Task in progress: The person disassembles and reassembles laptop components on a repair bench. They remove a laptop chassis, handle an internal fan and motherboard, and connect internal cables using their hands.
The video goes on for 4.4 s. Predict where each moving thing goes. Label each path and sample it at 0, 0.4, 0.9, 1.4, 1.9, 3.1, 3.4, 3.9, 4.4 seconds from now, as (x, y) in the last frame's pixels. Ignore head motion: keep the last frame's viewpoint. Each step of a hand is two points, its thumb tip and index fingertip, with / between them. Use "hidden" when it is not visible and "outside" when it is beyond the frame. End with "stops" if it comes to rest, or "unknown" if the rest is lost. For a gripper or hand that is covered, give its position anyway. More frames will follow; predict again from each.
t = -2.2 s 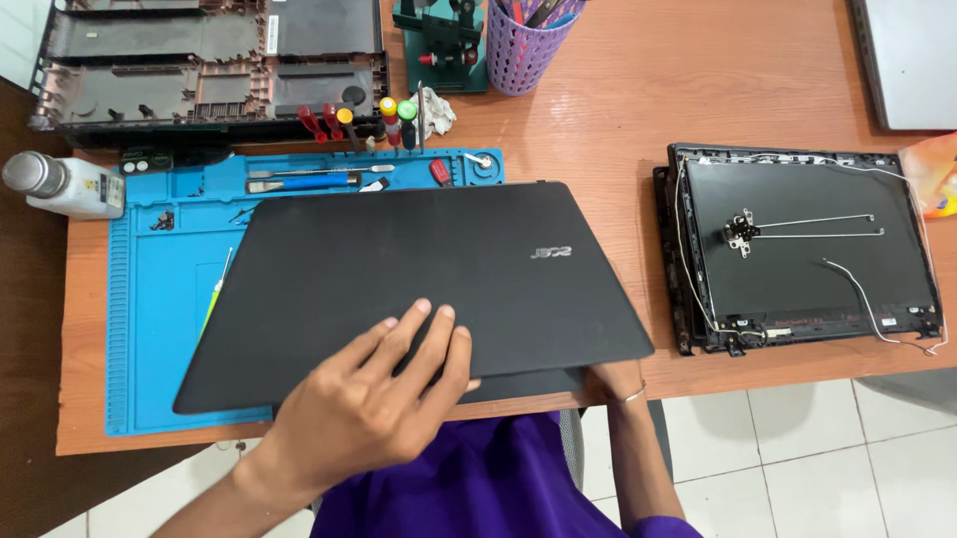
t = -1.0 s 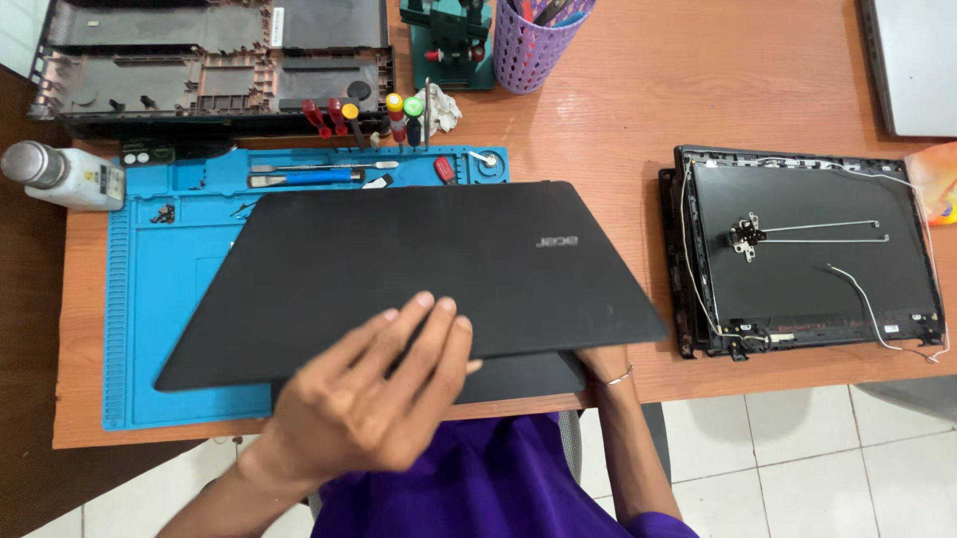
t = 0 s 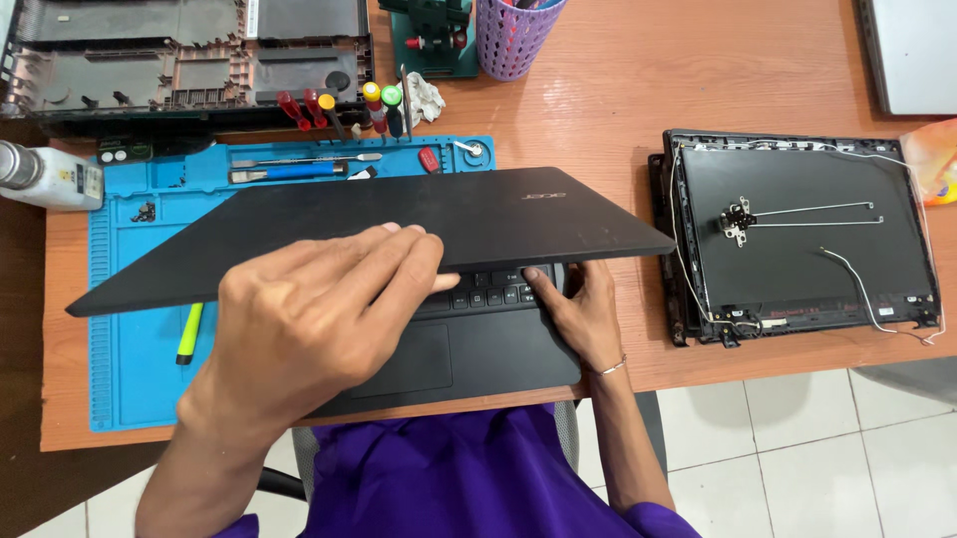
left hand: (447, 274)/(419, 245) (449, 327)/(430, 291) (442, 322)/(427, 287) (447, 327)/(425, 293) (447, 325)/(425, 291) (445, 287)/(417, 255) (442, 309)/(415, 280) (441, 289)/(417, 264) (446, 268)/(414, 241)
right hand: (529, 271)/(548, 248) (566, 286)/(570, 272) (578, 282)/(574, 272) (582, 280)/(579, 267) (581, 270)/(581, 252) (580, 268)/(575, 253) (584, 263)/(579, 248) (590, 260)/(585, 241) (577, 262)/(568, 247)

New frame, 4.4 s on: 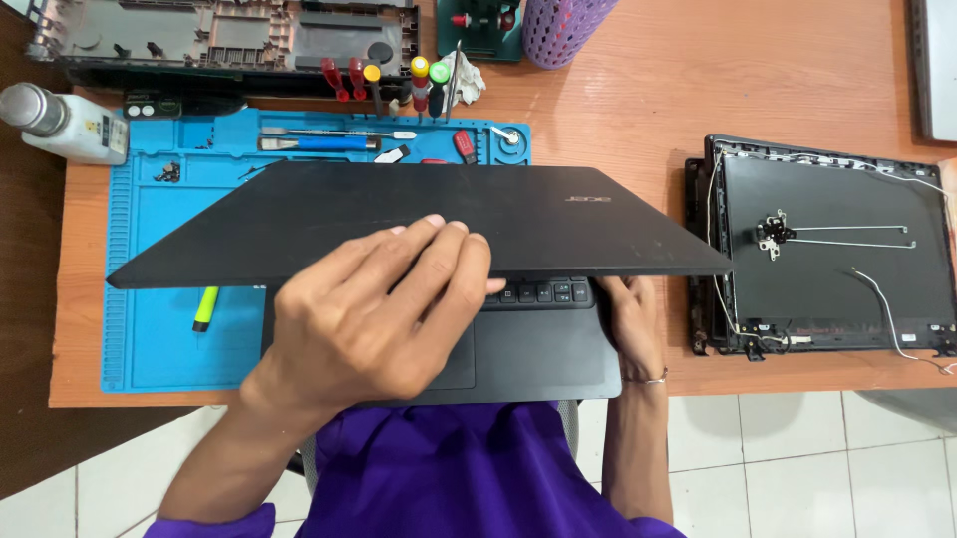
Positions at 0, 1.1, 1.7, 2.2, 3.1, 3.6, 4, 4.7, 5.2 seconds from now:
black Acer laptop: (434, 266) (433, 269) (436, 288) (434, 289) (431, 289) (440, 286) (438, 286) (404, 280) (388, 273)
left hand: (495, 269)/(466, 238) (488, 301)/(467, 268) (444, 392)/(450, 370) (454, 406)/(455, 390) (460, 407)/(468, 392) (330, 305)/(284, 261) (303, 296)/(268, 265) (237, 411)/(192, 277) (343, 508)/(171, 348)
right hand: (601, 269)/(592, 253) (602, 277)/(600, 259) (632, 259)/(599, 275) (604, 248)/(605, 260) (581, 265)/(600, 262) (588, 274)/(596, 264) (580, 286)/(593, 259) (555, 291)/(595, 229) (522, 290)/(555, 207)

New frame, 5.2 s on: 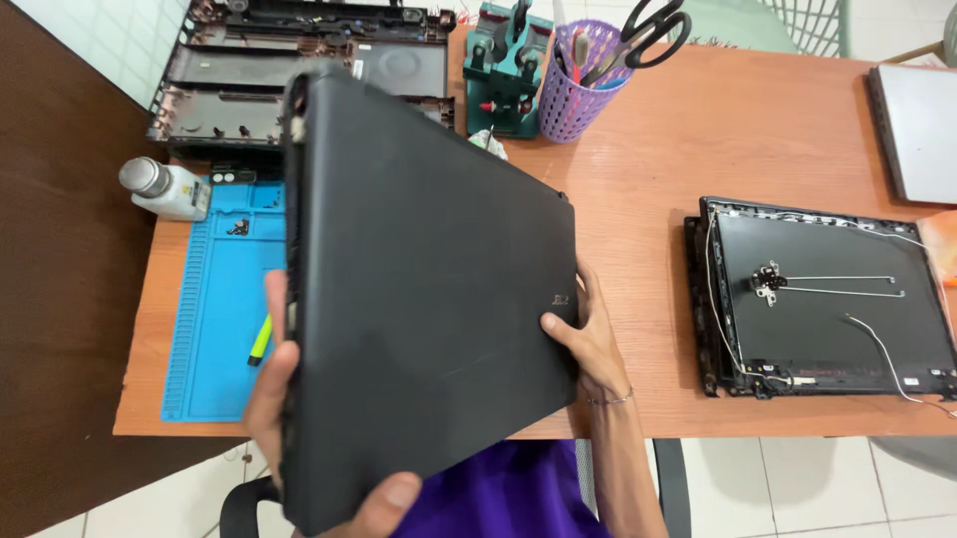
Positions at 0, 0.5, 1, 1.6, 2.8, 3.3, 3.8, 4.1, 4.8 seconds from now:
black Acer laptop: (426, 299) (598, 293) (553, 299) (498, 288) (507, 320) (489, 321) (463, 307) (440, 287) (427, 283)
laptop bottom cover with copper lining: hidden (579, 269) (583, 289) (525, 300) (489, 331) (481, 328) (473, 323) (451, 309) (445, 310)
left hand: (406, 470)/(279, 342) (734, 489)/(770, 435) (805, 479)/(773, 473) (720, 434)/(702, 413) (652, 440)/(656, 416) (464, 348)/(457, 319) (360, 321)/(325, 289) (342, 308)/(305, 277) (338, 308)/(312, 281)
right hand: (537, 319)/(563, 249) (532, 258)/(519, 239) (542, 282)/(524, 268) (558, 300)/(534, 294) (621, 324)/(604, 306) (599, 314)/(589, 292) (582, 304)/(605, 258) (562, 292)/(584, 248) (557, 283)/(582, 257)

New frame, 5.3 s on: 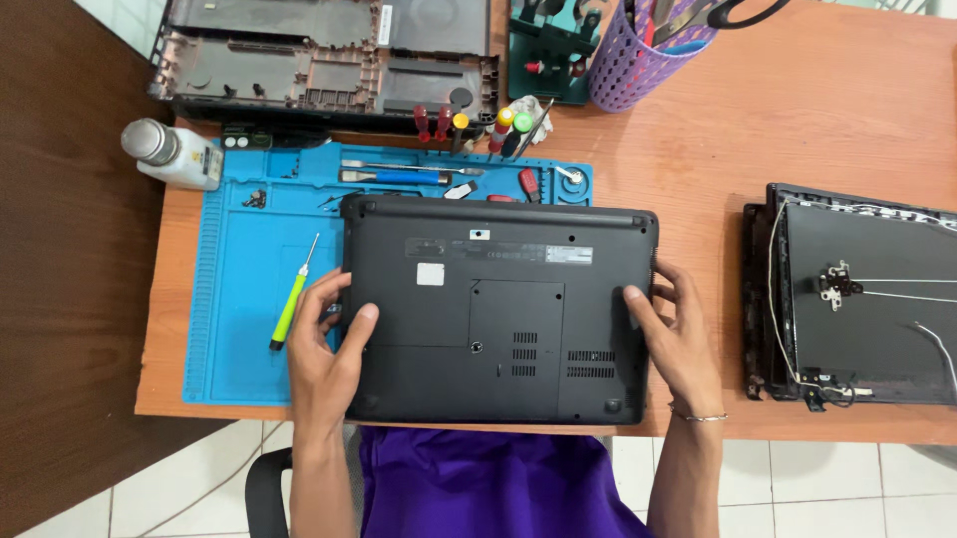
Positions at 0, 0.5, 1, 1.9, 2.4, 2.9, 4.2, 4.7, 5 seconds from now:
laptop bottom cover with copper lining: (498, 311) (495, 313) (502, 312) (497, 360) (481, 351) (492, 330) (608, 331) (701, 290) (763, 244)
left hand: (371, 307)/(352, 275) (354, 311)/(338, 272) (332, 320)/(295, 273) (263, 412)/(271, 334) (318, 384)/(287, 315) (360, 346)/(325, 290) (485, 314)/(472, 254) (562, 268)/(552, 222) (623, 222)/(616, 181)
right hand: (631, 292)/(655, 263) (663, 295)/(667, 260) (708, 312)/(720, 267) (709, 406)/(708, 290) (647, 362)/(648, 309) (645, 343)/(661, 290) (777, 381)/(796, 325) (892, 369)/(900, 315) outside

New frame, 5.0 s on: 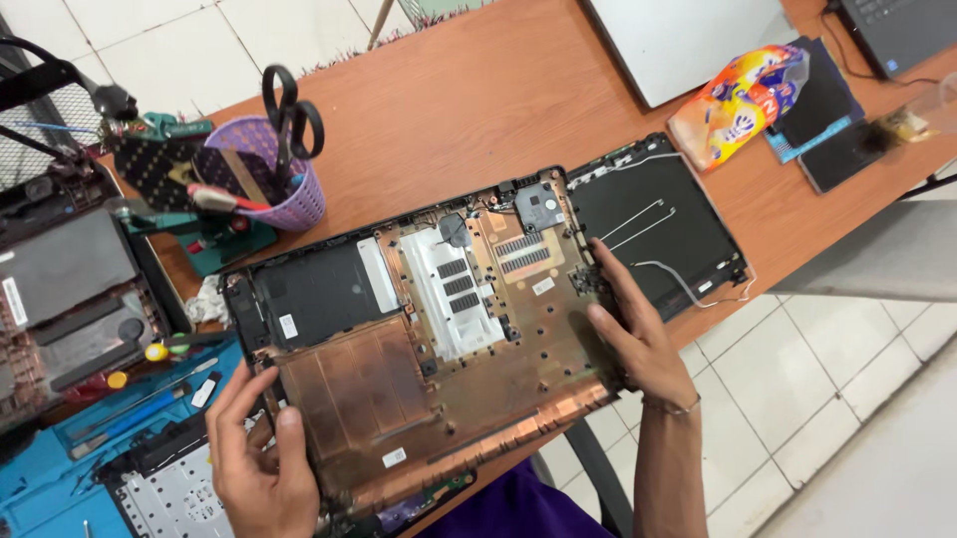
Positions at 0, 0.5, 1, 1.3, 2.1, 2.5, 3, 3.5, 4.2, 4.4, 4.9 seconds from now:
black Acer laptop: (176, 486) (176, 486) (176, 486) (176, 486) (176, 486) (176, 486) (176, 486) (176, 486) (176, 486) (235, 503) (220, 519)
laptop bottom cover with copper lining: (422, 339) (481, 244) (489, 113) (472, 101) (472, 117) (478, 116) (484, 125) stops
left hand: (289, 405)/(267, 370) (363, 311)/(337, 274) (407, 155)/(385, 125) (396, 130)/(378, 108) (409, 151)/(382, 123) (411, 154)/(384, 127) (396, 181)/(376, 155) (297, 349)/(301, 328) outside/(101, 521) outside/(90, 520) outside/(76, 529)
right hand: (591, 309)/(597, 248) (631, 201)/(624, 156) (612, 72)/(603, 51) (573, 69)/(574, 39) (587, 99)/(577, 51) (584, 97)/(579, 53) (574, 90)/(581, 46) (481, 226)/(464, 187) (380, 368)/(376, 324) (365, 370)/(359, 326) (355, 378)/(352, 328)

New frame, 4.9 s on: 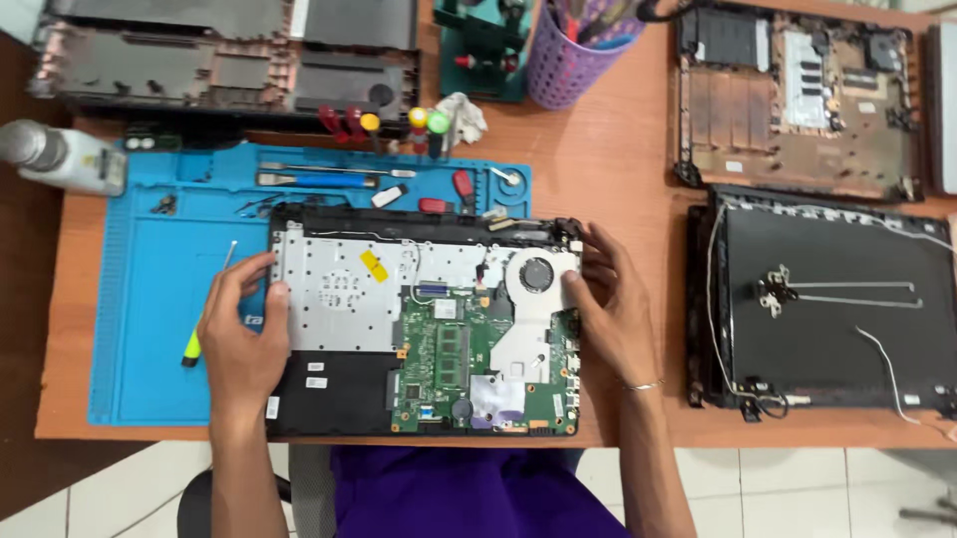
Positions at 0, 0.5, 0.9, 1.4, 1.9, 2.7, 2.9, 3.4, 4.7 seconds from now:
black Acer laptop: (426, 323) (431, 338) (425, 338) (424, 341) (428, 345) (420, 346) (421, 343) (418, 339) (414, 338)
left hand: (281, 284)/(269, 257) (278, 258)/(268, 223) (287, 236)/(286, 217) (292, 235)/(291, 218) (347, 268)/(352, 240) (516, 347)/(522, 285) (514, 345)/(521, 286) stops
right hand: (568, 275)/(590, 226) (568, 249)/(567, 225) (565, 246)/(562, 225) (568, 241)/(565, 228) (567, 248)/(563, 222) (566, 231)/(562, 229) (569, 226)/(562, 225) (569, 217)/(565, 216) (573, 220)/(569, 230)

